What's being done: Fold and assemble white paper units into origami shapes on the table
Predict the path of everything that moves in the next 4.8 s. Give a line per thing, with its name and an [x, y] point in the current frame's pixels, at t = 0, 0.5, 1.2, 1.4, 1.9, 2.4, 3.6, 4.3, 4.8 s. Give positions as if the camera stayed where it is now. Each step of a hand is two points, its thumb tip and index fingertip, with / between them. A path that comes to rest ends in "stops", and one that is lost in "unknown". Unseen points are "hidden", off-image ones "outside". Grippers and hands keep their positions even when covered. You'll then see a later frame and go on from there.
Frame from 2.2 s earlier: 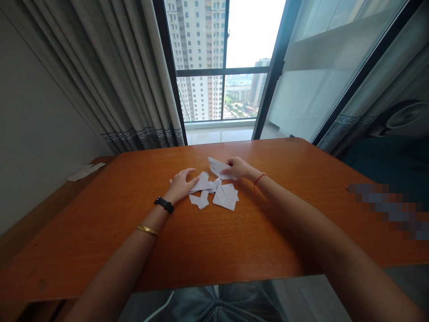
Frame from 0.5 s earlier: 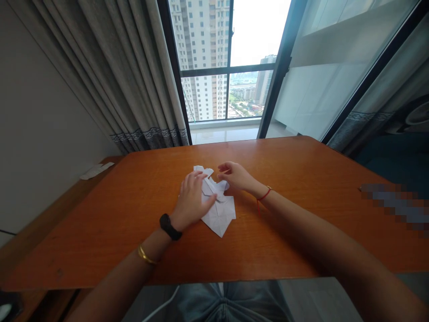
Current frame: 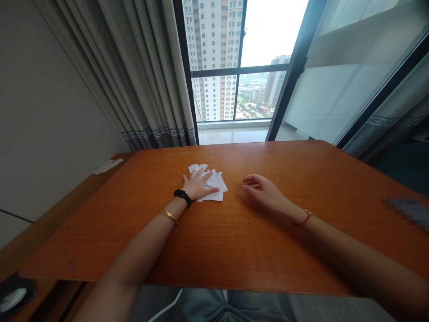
pile of folded white paper units: [209, 184] [165, 170] stops
left hand: [218, 190]/[213, 172] [176, 167]/[167, 160] [219, 204]/[219, 203] [219, 210]/[221, 206] [218, 215]/[220, 214] [219, 217]/[214, 221] [221, 222]/[215, 225] stops
right hand: [245, 186]/[243, 182] [254, 197]/[251, 191] [247, 207]/[241, 202] [249, 206]/[244, 204] [249, 214]/[244, 216] [249, 217]/[247, 219] [247, 219]/[245, 221] stops

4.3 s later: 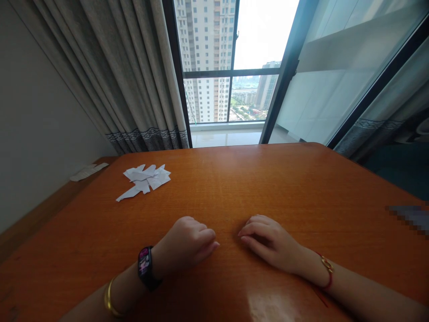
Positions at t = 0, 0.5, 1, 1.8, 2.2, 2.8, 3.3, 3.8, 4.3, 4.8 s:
left hand: [216, 243]/[208, 246] [216, 244]/[208, 246] [216, 244]/[208, 246] [215, 244]/[209, 246] [215, 244]/[209, 245] [215, 244]/[209, 245] [215, 245]/[208, 245] [215, 244]/[212, 243] [215, 245]/[212, 243] [215, 246]/[217, 237]
right hand: [245, 238]/[242, 241] [245, 239]/[242, 243] [244, 239]/[241, 243] [244, 240]/[241, 244] [244, 239]/[241, 243] [243, 236]/[236, 225] [243, 237]/[238, 228] [244, 237]/[239, 231] stops

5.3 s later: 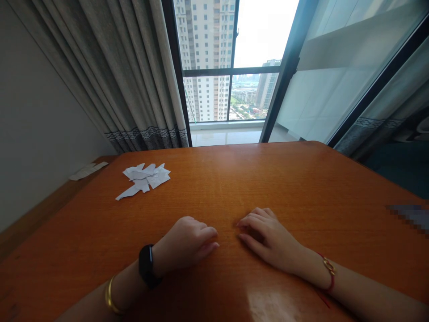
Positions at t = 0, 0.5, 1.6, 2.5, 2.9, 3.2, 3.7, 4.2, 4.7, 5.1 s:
right hand: [243, 236]/[239, 231] [243, 237]/[239, 231] [243, 235]/[239, 235] [242, 237]/[242, 242] [242, 237]/[242, 242] [243, 237]/[242, 242] [242, 237]/[241, 242] [243, 237]/[239, 235] [243, 237]/[240, 241] [243, 237]/[241, 242]

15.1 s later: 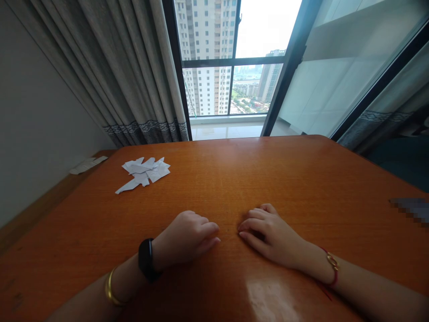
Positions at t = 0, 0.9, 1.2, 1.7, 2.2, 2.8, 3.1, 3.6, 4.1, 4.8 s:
pile of folded white paper units: [145, 172] [148, 169] [193, 183] [220, 191] [215, 187] stops
long folded white paper unit: hidden hidden hidden [219, 183] [214, 178] [205, 197] [187, 189] [200, 197] [197, 202] [190, 201]
long folded white paper unit: hidden hidden hidden hidden hidden hidden [216, 180] [213, 171] [191, 198] [186, 195]
left hand: [217, 239]/[215, 236] [163, 165]/[149, 158] [203, 188]/[192, 172] [218, 211]/[214, 187] [207, 199]/[207, 178] [210, 191]/[212, 195] [190, 184]/[193, 183] [189, 182]/[203, 186] [189, 188]/[192, 190] [178, 186]/[187, 184]
right hand: [242, 232]/[241, 237] [241, 232]/[239, 237] [242, 231]/[238, 231] [241, 208]/[232, 202] [225, 180]/[228, 180] [223, 189]/[227, 192] [219, 205]/[226, 199] [234, 179]/[222, 175] [224, 192]/[216, 189] [220, 199]/[215, 190]

